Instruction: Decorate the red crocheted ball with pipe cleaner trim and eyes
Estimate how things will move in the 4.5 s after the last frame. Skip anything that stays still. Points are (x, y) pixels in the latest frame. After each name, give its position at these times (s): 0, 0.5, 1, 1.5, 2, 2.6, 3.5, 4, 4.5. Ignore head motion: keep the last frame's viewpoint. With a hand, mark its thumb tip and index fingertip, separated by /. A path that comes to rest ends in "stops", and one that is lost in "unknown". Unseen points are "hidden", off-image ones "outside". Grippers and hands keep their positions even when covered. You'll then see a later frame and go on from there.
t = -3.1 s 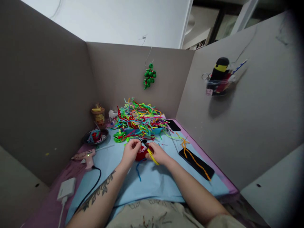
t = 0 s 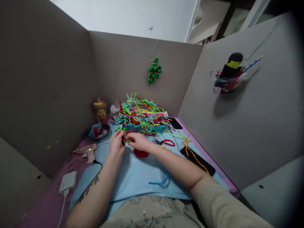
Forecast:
small black pipe cleaner coil: (133, 140) (123, 150) hidden hidden hidden hidden (122, 153) stops
black pipe cleaner piece: (123, 141) (119, 139) (137, 141) (141, 141) (144, 139) (144, 142) stops
left hand: (124, 131)/(121, 131) (121, 129)/(117, 129) (138, 141)/(140, 141) (141, 142)/(141, 142) (143, 141)/(143, 144) (141, 143)/(143, 144) (144, 145)/(145, 147) (144, 146)/(145, 148) (149, 144)/(146, 148)
right hand: (130, 143)/(127, 143) (122, 157)/(121, 155) (144, 140)/(142, 136) (145, 142)/(143, 143) (147, 139)/(146, 139) (147, 141)/(145, 142) (149, 142)/(146, 140) (148, 143)/(145, 144) (146, 142)/(148, 142)

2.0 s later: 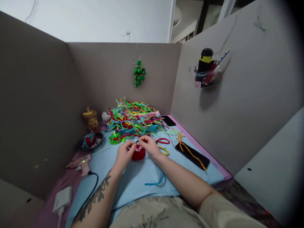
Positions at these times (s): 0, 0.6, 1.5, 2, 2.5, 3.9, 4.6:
left hand: (136, 145)/(136, 147) (134, 147)/(136, 148) (137, 148)/(138, 150) (137, 149)/(139, 151) (141, 147)/(139, 151) (136, 147)/(137, 150) (135, 147)/(138, 149)

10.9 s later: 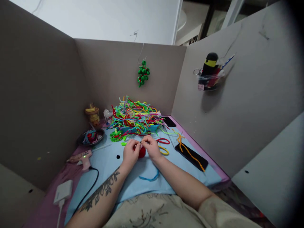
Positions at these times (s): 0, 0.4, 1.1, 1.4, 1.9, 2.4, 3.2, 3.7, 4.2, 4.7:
scissors with red and yellow handles: (162, 144) (162, 144) (162, 144) (162, 144) (162, 144) (160, 145) (162, 134) (137, 159) stops
black pipe cleaner piece: (141, 144) (139, 141) (141, 145) (138, 141) (141, 141) (120, 148) (120, 143) (121, 139) (126, 143) (127, 145)
left hand: (139, 143)/(140, 146) (139, 143)/(138, 145) (138, 145)/(138, 148) (135, 142)/(135, 144) (137, 143)/(138, 145) (116, 147)/(116, 149) unknown
right hand: (142, 142)/(142, 143) (144, 140)/(143, 140) (142, 148)/(143, 150) (142, 145)/(141, 140) (143, 144)/(143, 144) (161, 149)/(160, 144) (159, 136)/(160, 134) (132, 151)/(131, 165) (133, 150)/(132, 161) (132, 151)/(133, 162)

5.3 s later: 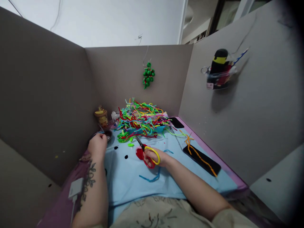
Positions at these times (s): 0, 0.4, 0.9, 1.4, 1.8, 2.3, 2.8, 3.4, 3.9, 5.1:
scissors with red and yellow handles: (148, 153) (169, 145) (167, 145) (167, 145) (165, 142) (169, 146) stops
black pipe cleaner piece: (116, 148) (116, 147) (116, 148) (117, 148) (120, 143) (144, 147) (145, 148) (145, 146) (145, 145) (147, 148)
blue pipe cleaner: (156, 178) (156, 178) (175, 180) (167, 184) stops
left hand: (104, 135)/(104, 137) (117, 144)/(116, 144) (117, 147)/(117, 145) (117, 148)/(115, 148) (123, 145)/(122, 143) (144, 150)/(142, 148) (145, 150)/(146, 151) (146, 148)/(146, 151) (147, 146)/(145, 149) (146, 151)/(148, 147)
right hand: (143, 151)/(146, 158) (169, 147)/(172, 146) (163, 143)/(166, 142) (162, 145)/(164, 142) (161, 144)/(162, 141) (146, 150)/(145, 150) (148, 150)/(147, 151) (148, 149)/(145, 146) (149, 147)/(146, 144) (149, 148)/(151, 146)

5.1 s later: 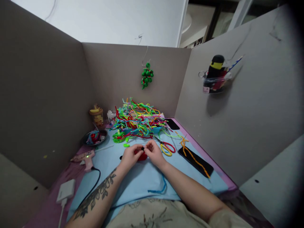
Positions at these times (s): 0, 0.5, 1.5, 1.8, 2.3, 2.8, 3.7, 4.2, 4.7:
small black pipe cleaner coil: (121, 158) (121, 158) (121, 158) (121, 158) (121, 158) (122, 156) (123, 154) (138, 148) (141, 150)
black pipe cleaner piece: (143, 149) (143, 150) (143, 150) (143, 151) (142, 150) (129, 146) hidden hidden hidden
left hand: (142, 152)/(144, 148) (142, 152)/(146, 150) (142, 152)/(145, 150) (142, 152)/(145, 151) (142, 152)/(143, 150) (132, 147)/(132, 145) (121, 159)/(120, 159) (139, 151)/(137, 147) (141, 151)/(140, 148)
right hand: (145, 149)/(147, 147) (145, 150)/(148, 146) (144, 151)/(148, 146) (144, 152)/(148, 147) (143, 150)/(144, 152) (144, 148)/(144, 150) (142, 151)/(141, 150) (142, 155)/(139, 147) (143, 152)/(140, 149)

